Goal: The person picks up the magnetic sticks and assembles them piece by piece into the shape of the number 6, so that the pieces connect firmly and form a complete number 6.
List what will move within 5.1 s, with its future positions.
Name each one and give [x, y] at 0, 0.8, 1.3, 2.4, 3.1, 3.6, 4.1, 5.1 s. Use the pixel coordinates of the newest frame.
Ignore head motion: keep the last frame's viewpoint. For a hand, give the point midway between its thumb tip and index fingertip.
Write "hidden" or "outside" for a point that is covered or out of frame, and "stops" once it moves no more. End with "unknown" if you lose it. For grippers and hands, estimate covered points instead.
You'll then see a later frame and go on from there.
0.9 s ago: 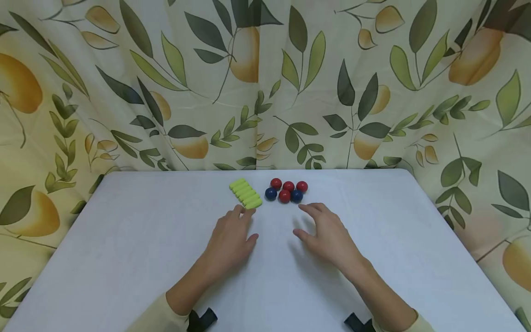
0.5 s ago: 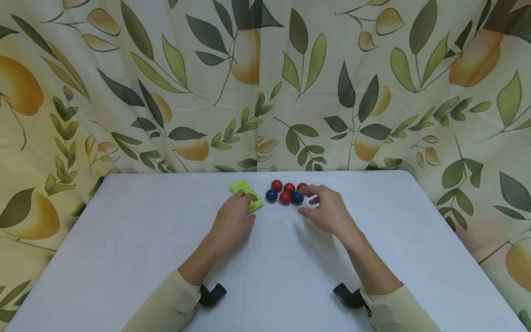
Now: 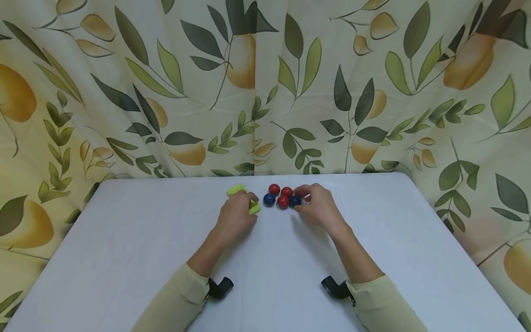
lime green magnetic stick: [254, 210] [255, 213] [259, 217] [273, 226] stops
blue magnetic ball: [295, 201] [297, 206] [300, 208] [293, 225] stops
left hand: [266, 210] [265, 213] [269, 218] [287, 226] [290, 226] [290, 225] [290, 224] [287, 203]
right hand: [304, 200] [304, 205] [306, 208] [299, 224] stops

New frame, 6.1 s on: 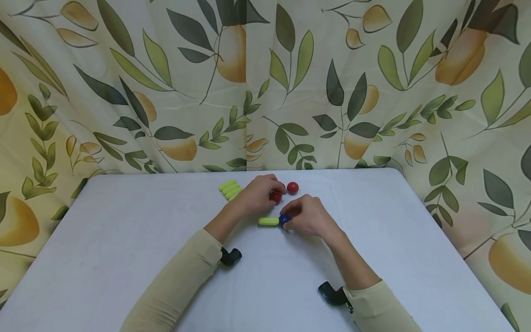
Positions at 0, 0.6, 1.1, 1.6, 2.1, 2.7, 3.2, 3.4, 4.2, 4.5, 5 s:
red magnetic ball: [275, 196] [276, 197] [272, 194] [259, 200] [245, 208] [246, 214] [249, 219] stops
left hand: [291, 198] [292, 199] [288, 197] [273, 202] [259, 209] [260, 215] [263, 219] stops

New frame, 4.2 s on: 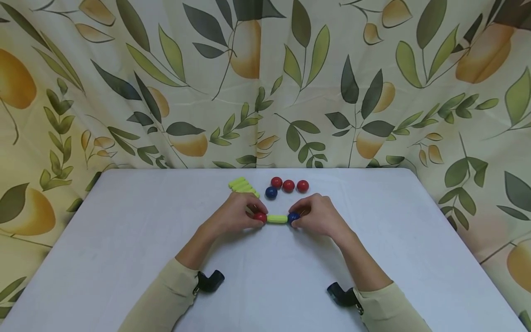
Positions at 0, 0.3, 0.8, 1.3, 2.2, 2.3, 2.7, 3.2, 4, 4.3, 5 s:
lime green magnetic stick: [256, 196] [256, 196] [256, 196] [256, 196] [253, 198] [253, 196] [255, 197] [256, 198] [253, 199] [254, 213] [260, 230]
left hand: [275, 218] [275, 218] [275, 218] [274, 218] [263, 200] [265, 198] [267, 198] [266, 197] [266, 200] [266, 207] [269, 224]

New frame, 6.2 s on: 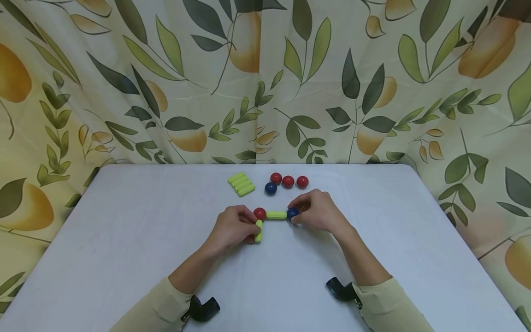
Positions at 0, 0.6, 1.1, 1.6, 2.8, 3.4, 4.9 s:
left hand: [268, 226] [268, 226] [265, 212] [273, 214] stops

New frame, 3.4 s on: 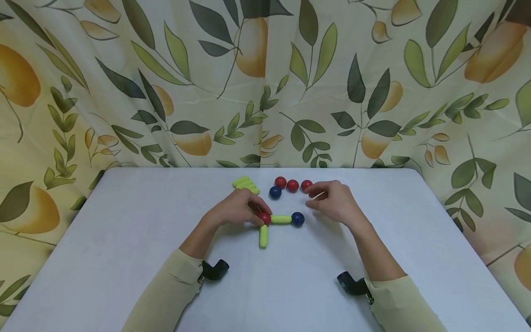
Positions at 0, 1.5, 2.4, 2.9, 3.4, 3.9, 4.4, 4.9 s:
red magnetic ball: [307, 186] [309, 190] [310, 192] [306, 197] [299, 208] [292, 219] [282, 235] [273, 250]
right hand: [315, 197] [317, 187] [317, 189] [313, 195] [307, 206] [298, 219] [288, 232] [279, 249]

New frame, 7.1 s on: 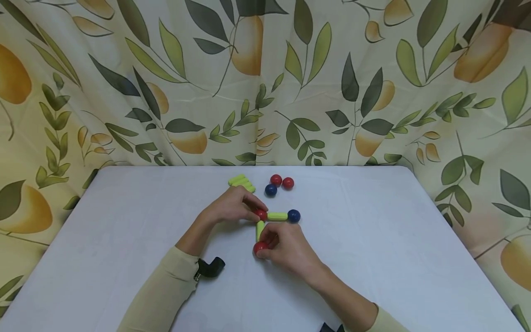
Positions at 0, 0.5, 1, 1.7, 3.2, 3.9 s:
left hand: [274, 215] [273, 215] [274, 213] [274, 213] [258, 192] [262, 192]
right hand: [267, 248] [266, 249] [282, 228] [299, 213] stops

